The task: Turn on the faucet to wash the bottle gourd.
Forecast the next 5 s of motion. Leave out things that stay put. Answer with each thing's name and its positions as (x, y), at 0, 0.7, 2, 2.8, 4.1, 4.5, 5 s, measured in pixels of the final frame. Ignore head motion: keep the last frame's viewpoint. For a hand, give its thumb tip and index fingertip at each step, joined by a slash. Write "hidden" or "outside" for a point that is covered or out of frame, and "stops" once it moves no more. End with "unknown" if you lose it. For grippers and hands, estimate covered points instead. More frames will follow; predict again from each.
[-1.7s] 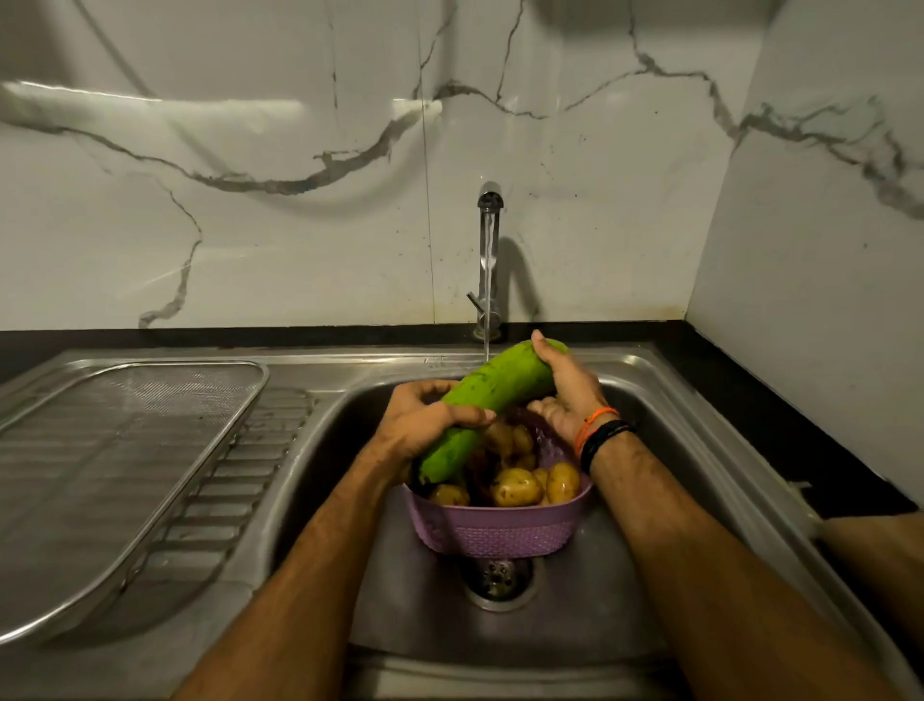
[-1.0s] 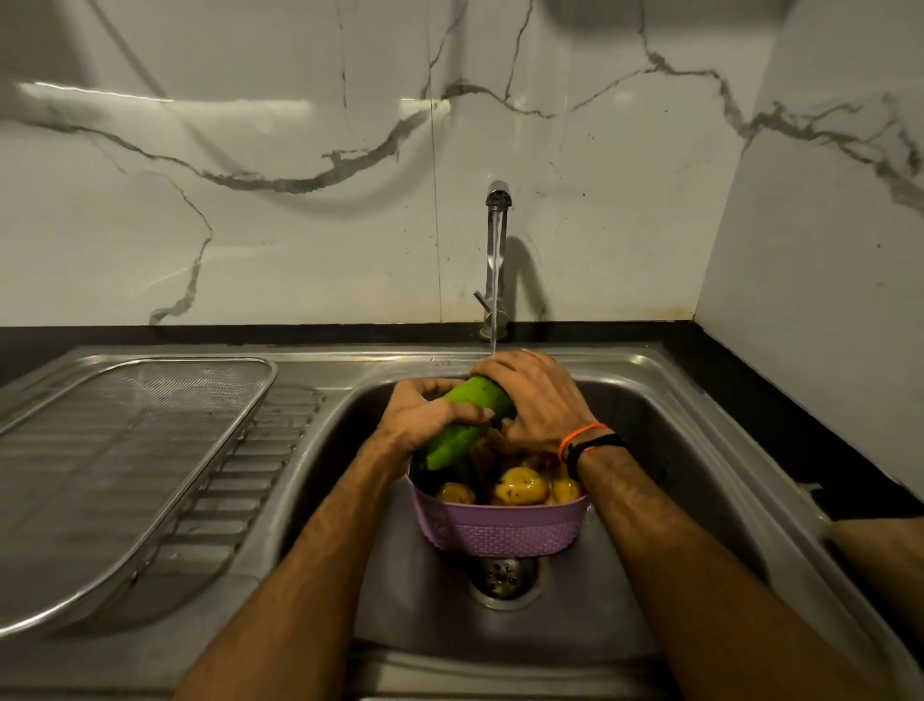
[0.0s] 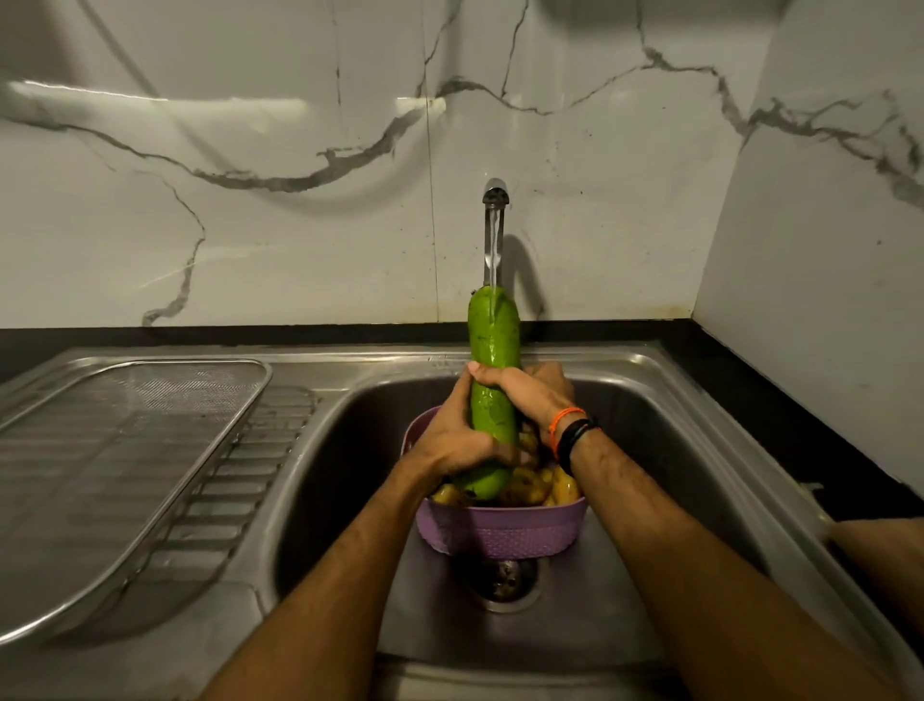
green bottle gourd: (494, 390) (502, 396) (488, 401) (491, 409) (490, 418) stops
left hand: (517, 454)/(489, 371) (511, 463)/(458, 375) (499, 463)/(444, 389) (506, 481)/(454, 407) (509, 458)/(478, 425) (511, 463)/(480, 429) (498, 464)/(475, 435)
right hand: (472, 364)/(494, 383) (476, 371)/(497, 385) (459, 381)/(476, 389) (475, 361)/(477, 365) (466, 368)/(476, 379) (469, 371)/(470, 374) (461, 371)/(467, 381)

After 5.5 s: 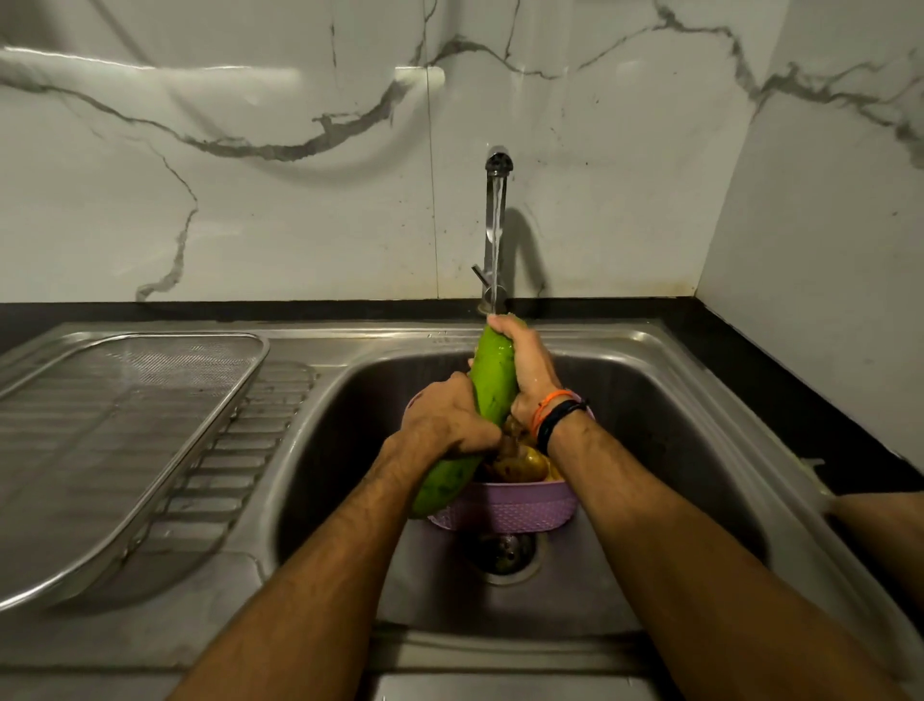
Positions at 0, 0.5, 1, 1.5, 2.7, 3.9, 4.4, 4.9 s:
left hand: (511, 447)/(475, 408) (498, 422)/(470, 397) (503, 426)/(470, 395) (501, 426)/(469, 396) (499, 429)/(469, 399) (502, 433)/(468, 399) (495, 406)/(463, 400) (493, 421)/(464, 396)
right hand: (481, 323)/(481, 336) (489, 296)/(487, 320) (480, 312)/(473, 319) (483, 307)/(469, 326) (470, 308)/(478, 323) (449, 336)/(463, 329) (455, 321)/(493, 307) (456, 337)/(499, 301)

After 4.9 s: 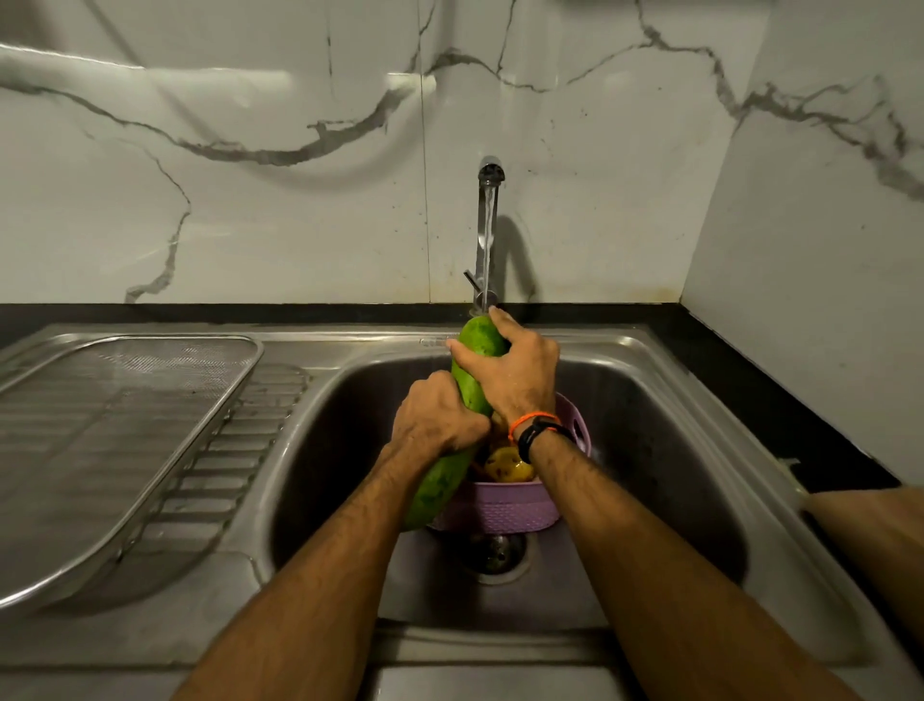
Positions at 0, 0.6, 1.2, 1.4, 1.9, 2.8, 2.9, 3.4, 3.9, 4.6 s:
green bottle gourd: (465, 406) (458, 410) (467, 412) (471, 404) (463, 406) (476, 413) (473, 413) (480, 418) (475, 412) (472, 421)
left hand: (484, 424)/(456, 400) (489, 412)/(454, 398) (502, 414)/(474, 391) (484, 358)/(489, 370) (482, 354)/(473, 347) (477, 362)/(474, 350) (474, 361)/(472, 350) (468, 361)/(470, 355) (467, 361)/(481, 364) (470, 358)/(468, 350)
right hand: (449, 342)/(491, 307) (437, 346)/(481, 309) (458, 347)/(495, 317) (477, 338)/(500, 315) (462, 342)/(484, 316) (459, 332)/(497, 310) (450, 342)/(487, 318) (447, 341)/(492, 322) (468, 338)/(474, 330) (463, 336)/(484, 324)

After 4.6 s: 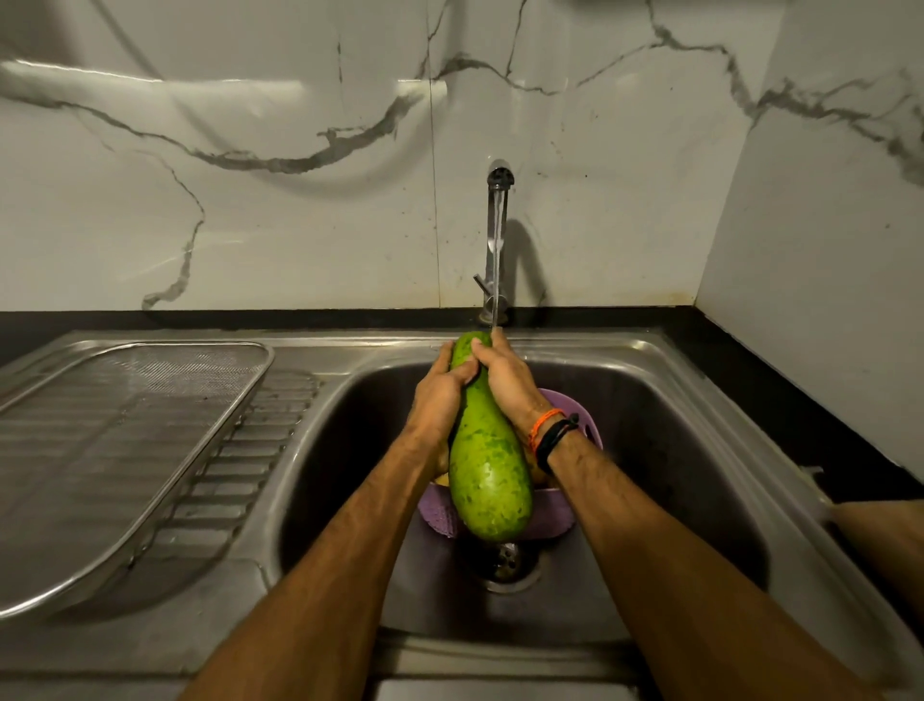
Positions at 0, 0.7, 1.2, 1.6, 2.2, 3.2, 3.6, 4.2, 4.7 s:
right hand: (472, 341)/(494, 328) (469, 339)/(492, 325) (464, 341)/(492, 328) (462, 343)/(489, 330) (490, 321)/(470, 352) (472, 349)/(495, 341) (483, 356)/(497, 340) (479, 355)/(487, 337) (479, 350)/(488, 335)

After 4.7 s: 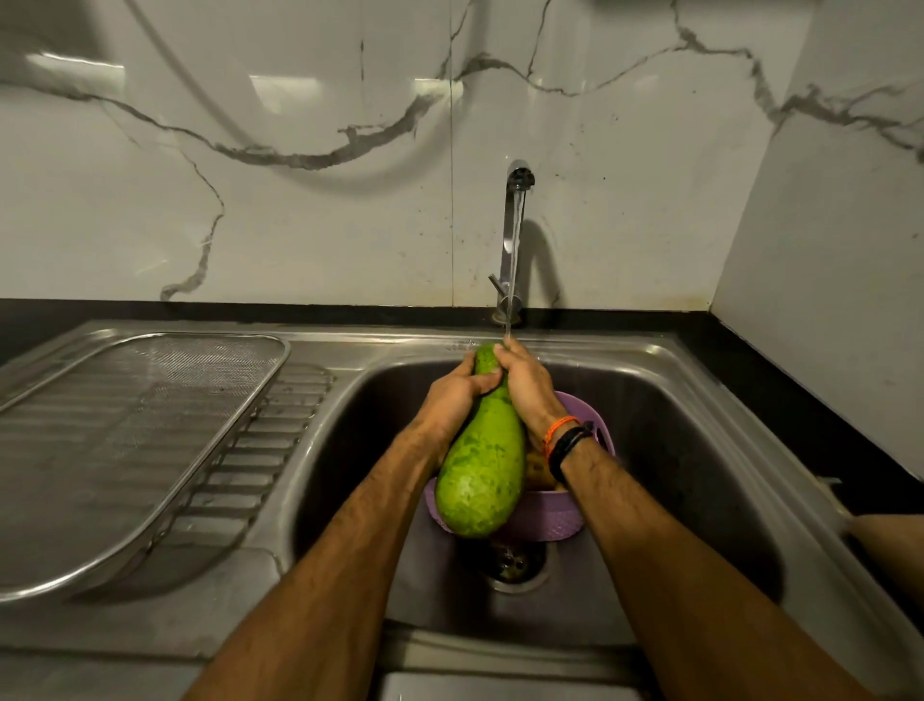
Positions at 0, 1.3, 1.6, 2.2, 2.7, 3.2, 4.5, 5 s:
green bottle gourd: (489, 431) (493, 436) (499, 439) (495, 411) (491, 416) (490, 413) (495, 426) (502, 411)
left hand: (492, 376)/(486, 359) (494, 385)/(493, 363) (490, 388)/(494, 366) (492, 366)/(465, 347) (494, 378)/(481, 360) (493, 376)/(469, 357) (503, 388)/(487, 353) (483, 365)/(516, 380)
right hand: (494, 349)/(502, 335) (498, 353)/(508, 338) (473, 355)/(501, 342) (500, 353)/(507, 340) (494, 353)/(503, 342) (487, 363)/(505, 345) (489, 361)/(506, 343) (511, 339)/(519, 336)

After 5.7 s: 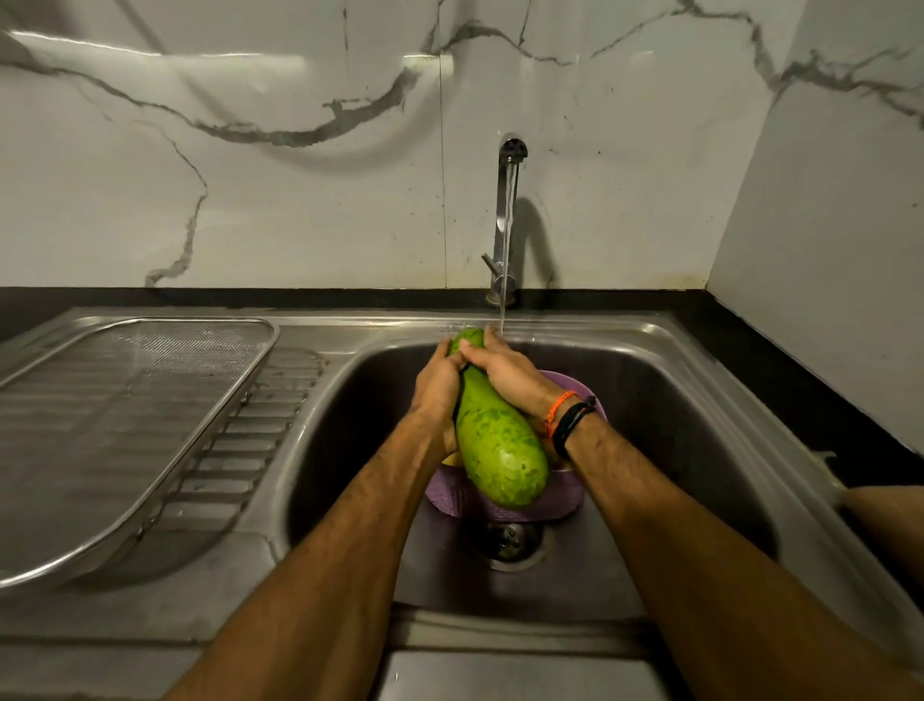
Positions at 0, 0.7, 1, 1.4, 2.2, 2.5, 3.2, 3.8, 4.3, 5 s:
green bottle gourd: (489, 415) (493, 418) (494, 418) (501, 423) (492, 418) (487, 421) (491, 425) (490, 421) (490, 390) (496, 410)
left hand: (473, 349)/(462, 336) (479, 351)/(482, 334) (477, 354)/(483, 334) (485, 347)/(486, 341) (486, 350)/(462, 331) (487, 348)/(468, 330) (489, 354)/(472, 331) (477, 346)/(474, 332) (475, 336)/(502, 351) (501, 357)/(471, 336)
right hand: (457, 341)/(484, 327) (463, 335)/(492, 320) (464, 331)/(494, 316) (462, 331)/(488, 325) (485, 338)/(492, 327) (484, 336)/(496, 321) (489, 330)/(492, 318) (460, 330)/(482, 320) (497, 325)/(500, 310) (496, 334)/(499, 320)

